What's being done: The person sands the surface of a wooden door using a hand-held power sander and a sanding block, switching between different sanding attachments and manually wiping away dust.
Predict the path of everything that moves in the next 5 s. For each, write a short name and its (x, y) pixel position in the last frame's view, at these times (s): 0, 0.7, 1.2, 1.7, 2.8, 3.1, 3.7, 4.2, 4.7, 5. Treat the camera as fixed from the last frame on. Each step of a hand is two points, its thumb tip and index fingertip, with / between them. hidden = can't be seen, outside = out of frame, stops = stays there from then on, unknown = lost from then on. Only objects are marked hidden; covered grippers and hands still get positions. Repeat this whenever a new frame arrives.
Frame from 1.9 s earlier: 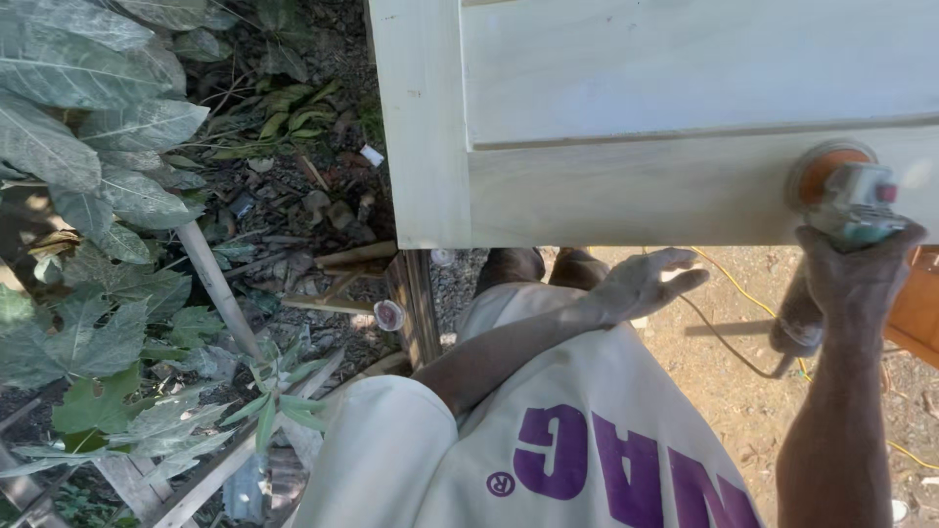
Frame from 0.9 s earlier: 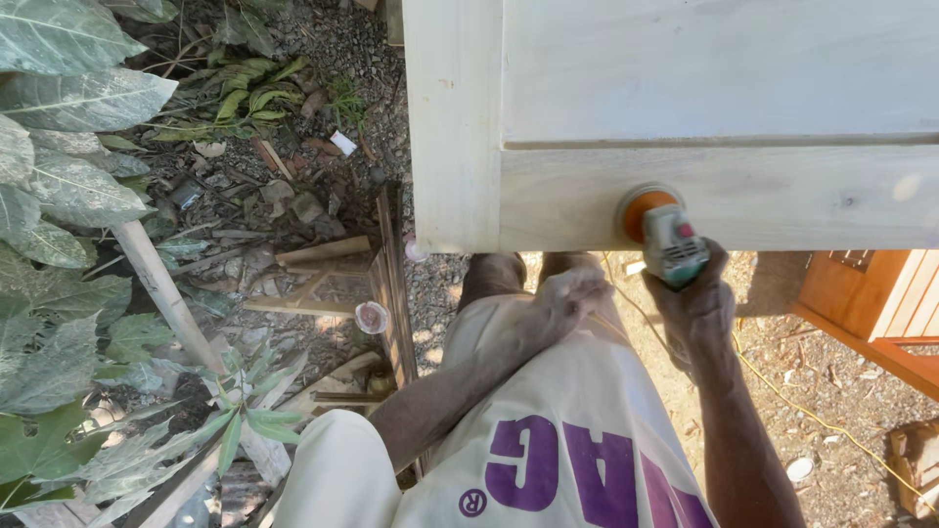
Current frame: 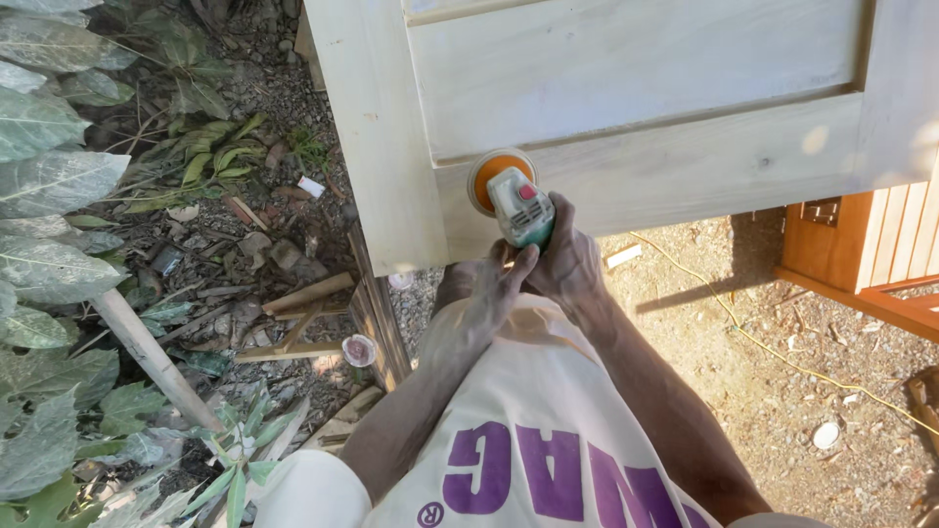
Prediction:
power sander with orange disc: (522, 213) (581, 91) (639, 31) outside outside outside outside outside outside outside
left hand: (532, 252)/(523, 238) (584, 119)/(576, 131) (648, 56)/(629, 97) outside outside outside outside outside outside outside
right hand: (515, 252)/(556, 200) (575, 129)/(620, 79) (624, 62)/(684, 15) outside outside outside outside outside outside outside

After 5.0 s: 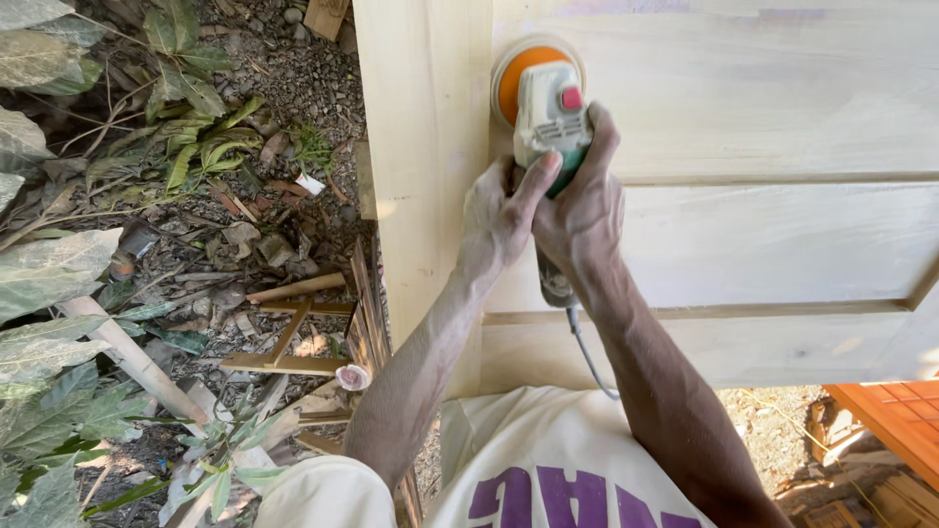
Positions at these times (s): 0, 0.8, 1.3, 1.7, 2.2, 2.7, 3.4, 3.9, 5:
power sander with orange disc: (553, 129) (546, 139) (553, 59) (548, 20) (535, 91) (670, 121) (640, 105) (618, 90) (570, 62)
left hand: (553, 158)/(535, 179) (546, 170)/(529, 183) (546, 93)/(531, 128) (538, 52)/(529, 94) (532, 121)/(517, 142) (473, 165)/(492, 136) (473, 45)/(488, 3) (478, 132)/(483, 79) (595, 92)/(584, 89)
right hand: (527, 162)/(597, 106) (518, 171)/(594, 117) (521, 100)/(600, 37) (521, 56)/outside (516, 123)/(585, 67) (626, 152)/(715, 106) (608, 142)/(690, 87) (588, 152)/(679, 77) (556, 93)/(639, 27)

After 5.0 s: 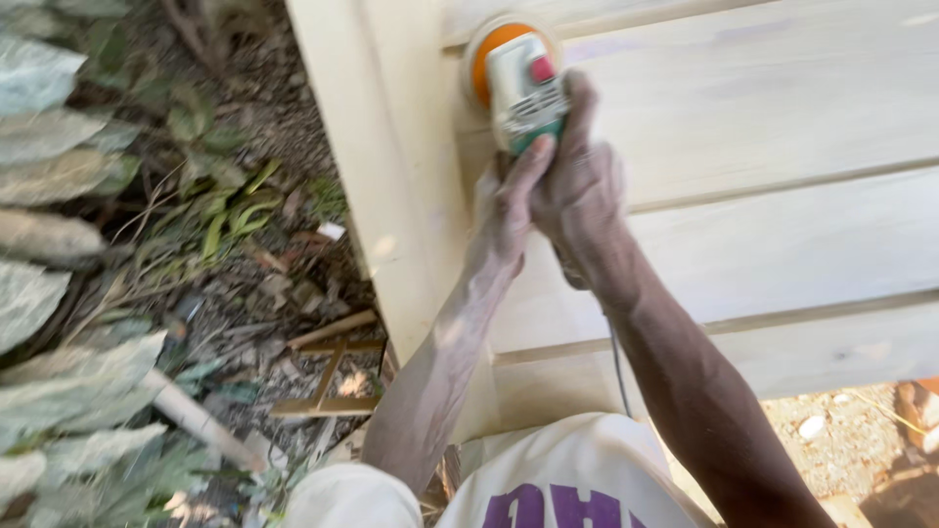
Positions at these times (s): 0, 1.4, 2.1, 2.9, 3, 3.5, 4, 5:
power sander with orange disc: (528, 106) (530, 117) (598, 125) (692, 102) (648, 111) (643, 144) (938, 111) (680, 187)
left hand: (555, 134)/(553, 123) (537, 151)/(542, 138) (604, 161)/(594, 137) (687, 139)/(657, 139) (649, 143)/(625, 140) (653, 180)/(639, 148) outside/(868, 138) (696, 230)/(675, 189)
right hand: (520, 137)/(589, 63) (527, 159)/(584, 89) (590, 160)/(657, 106) (659, 138)/(736, 96) (623, 148)/(700, 100) (638, 182)/(698, 123) (888, 139)/outside (675, 223)/(734, 174)

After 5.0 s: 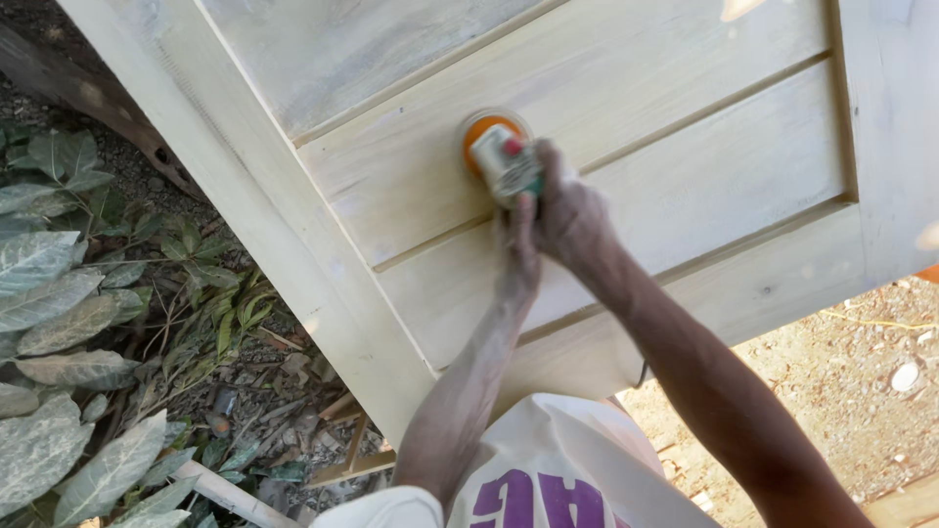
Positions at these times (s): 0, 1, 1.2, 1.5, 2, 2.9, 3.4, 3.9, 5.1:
power sander with orange disc: (509, 167) (361, 160) (360, 167) (363, 186) (348, 141) (394, 242) (419, 219) (367, 176) (440, 243)
left hand: (523, 199)/(519, 169) (364, 185)/(396, 178) (363, 193)/(392, 188) (367, 208)/(394, 204) (346, 167)/(382, 172) (397, 263)/(417, 254) (416, 244)/(437, 236) (367, 204)/(401, 208) (440, 270)/(448, 254)
right hand: (518, 198)/(549, 142) (362, 192)/(382, 124) (359, 203)/(381, 135) (360, 221)/(384, 152) (344, 181)/(367, 115) (385, 273)/(411, 217) (410, 244)/(445, 191) (362, 215)/(391, 154) (423, 274)/(460, 221)

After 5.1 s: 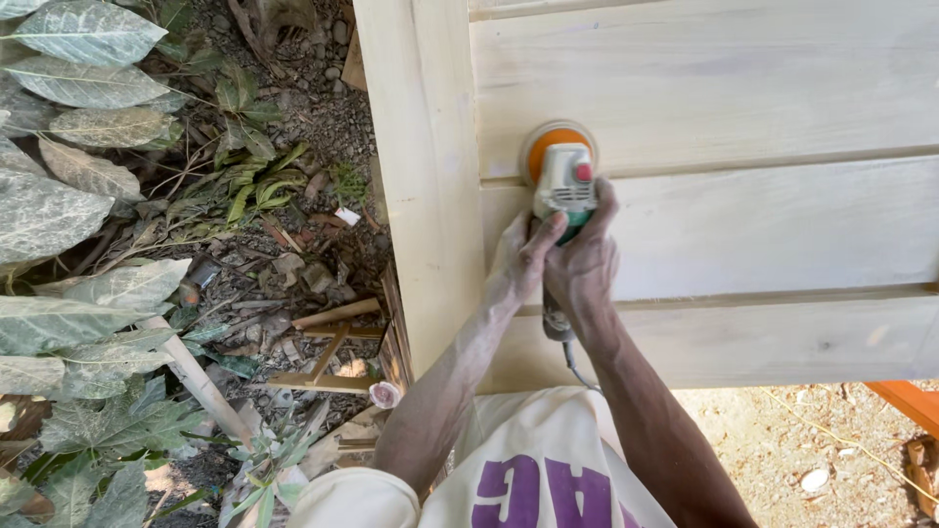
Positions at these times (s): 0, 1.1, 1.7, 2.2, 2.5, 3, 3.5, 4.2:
power sander with orange disc: (565, 192) (528, 197) (666, 171) (855, 166) (743, 170) (938, 172) (826, 159) outside
left hand: (555, 217)/(553, 209) (528, 222)/(527, 198) (669, 198)/(647, 193) (756, 203)/(740, 170) (619, 119)/(607, 60) (632, 119)/(607, 56) (655, 109)/(629, 50) (655, 86)/(603, 26)
right hand: (541, 213)/(601, 178) (522, 225)/(568, 176) (649, 192)/(712, 157) (805, 194)/(890, 172) (715, 203)/(795, 168) (888, 197)/outside (795, 190)/(883, 156) (923, 222)/outside

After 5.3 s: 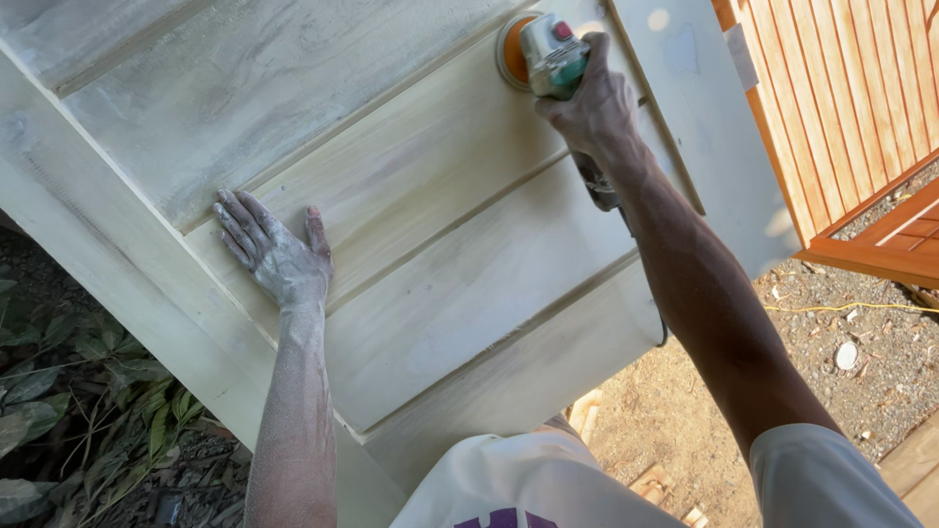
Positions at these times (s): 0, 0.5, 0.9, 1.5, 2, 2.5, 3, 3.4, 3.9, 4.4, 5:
power sander with orange disc: (555, 62) (600, 31) (601, 19) (440, 131) (554, 65) (428, 139) (591, 34) (610, 27) (591, 138) (578, 160) (497, 190)
left hand: (314, 204)/(235, 191) (316, 205)/(238, 192) (317, 204)/(239, 189) (304, 206)/(235, 191) (297, 210)/(235, 195) (292, 211)/(237, 191) (296, 211)/(239, 193) (300, 211)/(241, 194) (298, 214)/(236, 198) (301, 217)/(236, 201) (295, 221)/(233, 209)
right hand: (552, 105)/(594, 39) (581, 72)/(634, 12) (584, 59)/(627, 13) (460, 175)/(476, 105) (540, 109)/(582, 50) (449, 177)/(461, 107) (574, 80)/(622, 20) (588, 71)/(641, 16) (574, 173)/(623, 118) (565, 195)/(607, 137) (492, 226)/(525, 166)

